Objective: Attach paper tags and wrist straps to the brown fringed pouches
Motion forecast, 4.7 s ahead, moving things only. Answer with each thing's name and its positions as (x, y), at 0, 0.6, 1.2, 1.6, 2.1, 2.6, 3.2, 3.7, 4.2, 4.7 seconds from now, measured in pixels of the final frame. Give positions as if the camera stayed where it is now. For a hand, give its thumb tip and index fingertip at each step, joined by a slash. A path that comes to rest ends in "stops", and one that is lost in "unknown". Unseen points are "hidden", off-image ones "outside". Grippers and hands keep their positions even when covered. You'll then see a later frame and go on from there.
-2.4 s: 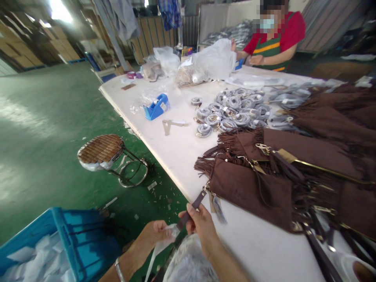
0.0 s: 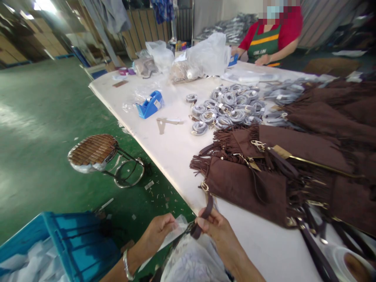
brown fringed pouch: (246, 188) (246, 188) (246, 188) (246, 188) (243, 191) (243, 193) stops
brown leather wrist strap: (203, 219) (199, 210) (196, 212) (197, 212) (180, 220) (189, 220) (183, 222) (185, 221) (188, 220) (194, 217)
translucent protective sleeve: (167, 237) (170, 240) (178, 237) (182, 234) (167, 242) (179, 237) (177, 232) (183, 228) (187, 223) (195, 213)
left hand: (177, 222)/(174, 232) (179, 224)/(177, 234) (182, 226)/(185, 231) (188, 222)/(190, 227) (173, 227)/(170, 237) (189, 215)/(190, 221) (185, 213)/(185, 220) (186, 208)/(192, 210) (192, 203)/(196, 212) (197, 199)/(201, 211)
right hand: (200, 219)/(200, 215) (195, 209)/(197, 207) (191, 210)/(194, 210) (189, 213)/(192, 214) (201, 215)/(197, 201) (200, 217)/(194, 205) (205, 207)/(200, 200) (204, 208)/(199, 200) (204, 208)/(198, 201) (208, 209)/(200, 200)

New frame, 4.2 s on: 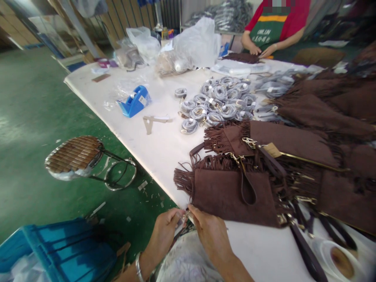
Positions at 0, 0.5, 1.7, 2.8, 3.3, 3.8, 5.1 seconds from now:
brown fringed pouch: (233, 196) (236, 197) (235, 197) (238, 195) (217, 179) (234, 203) (237, 202)
brown leather wrist strap: (178, 230) (184, 226) (180, 239) (189, 224) (185, 223) (182, 223) (181, 249)
translucent protective sleeve: (176, 233) (185, 222) (177, 247) (189, 224) (186, 220) (182, 216) (180, 251)
left hand: (181, 211)/(186, 218) (186, 206)/(191, 218) (192, 217)/(193, 213) (192, 210)/(194, 213) unknown
right hand: (195, 215)/(189, 206) (198, 216)/(190, 206) (198, 218)/(190, 214) (196, 218)/(192, 216) (210, 174)/(205, 170) (197, 218)/(190, 213) (195, 214)/(193, 217)

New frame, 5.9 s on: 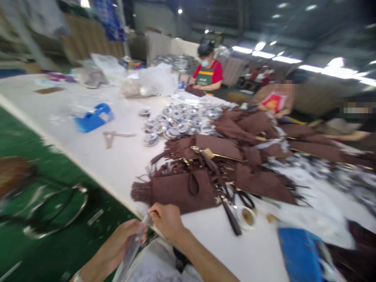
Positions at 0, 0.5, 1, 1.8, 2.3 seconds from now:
brown leather wrist strap: (134, 246) (139, 238) (144, 231) (134, 244) (138, 238)
translucent protective sleeve: (133, 248) (139, 238) (144, 230) (132, 248) (136, 244)
right hand: (156, 212)/(153, 212) (203, 228)/(198, 218) (183, 236)/(177, 227) (150, 223)/(146, 227) (152, 220)/(148, 223)

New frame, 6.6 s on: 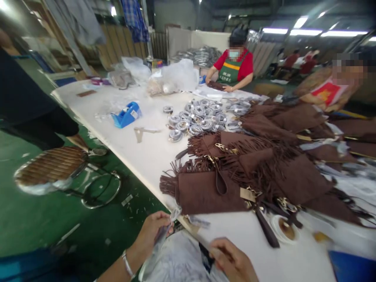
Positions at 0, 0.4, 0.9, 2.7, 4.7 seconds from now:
translucent protective sleeve: (160, 240) (160, 236) (161, 237) (165, 239) (168, 236)
left hand: (172, 220)/(171, 220) (170, 219)/(171, 220) (171, 218)/(170, 222) (171, 222)/(171, 221) (178, 222)/(174, 234)

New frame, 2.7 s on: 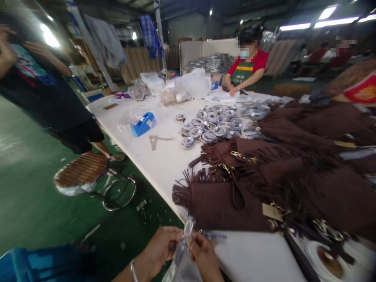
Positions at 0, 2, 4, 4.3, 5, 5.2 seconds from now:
brown fringed pouch: (226, 206) (223, 208) outside outside stops
brown fringed pouch: (338, 192) (338, 192) (338, 192) (338, 192) (348, 190) (375, 191)
left hand: (185, 238)/(184, 237) (192, 240)/(188, 253) unknown

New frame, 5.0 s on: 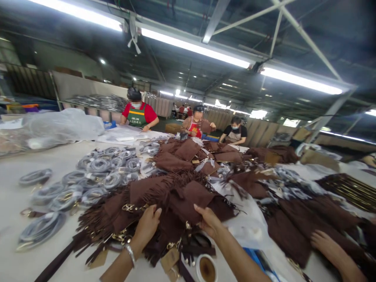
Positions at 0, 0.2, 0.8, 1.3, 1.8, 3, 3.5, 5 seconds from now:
brown fringed pouch: (197, 200) (204, 193) (216, 201) (195, 202) (195, 202) (193, 207) (194, 209) hidden
left hand: (159, 209)/(159, 209) (161, 204)/(160, 205) (163, 212)/(163, 202) (161, 208)/(163, 208) (169, 218)/(168, 220) (172, 206)/(172, 202) (193, 199)/(185, 199) unknown
right hand: (194, 206)/(194, 206) (190, 216)/(191, 214) (228, 216)/(224, 220) (208, 208)/(207, 203) (208, 236)/(202, 230) (208, 213)/(211, 211) (202, 206)/(206, 203) (197, 208)/(200, 204)

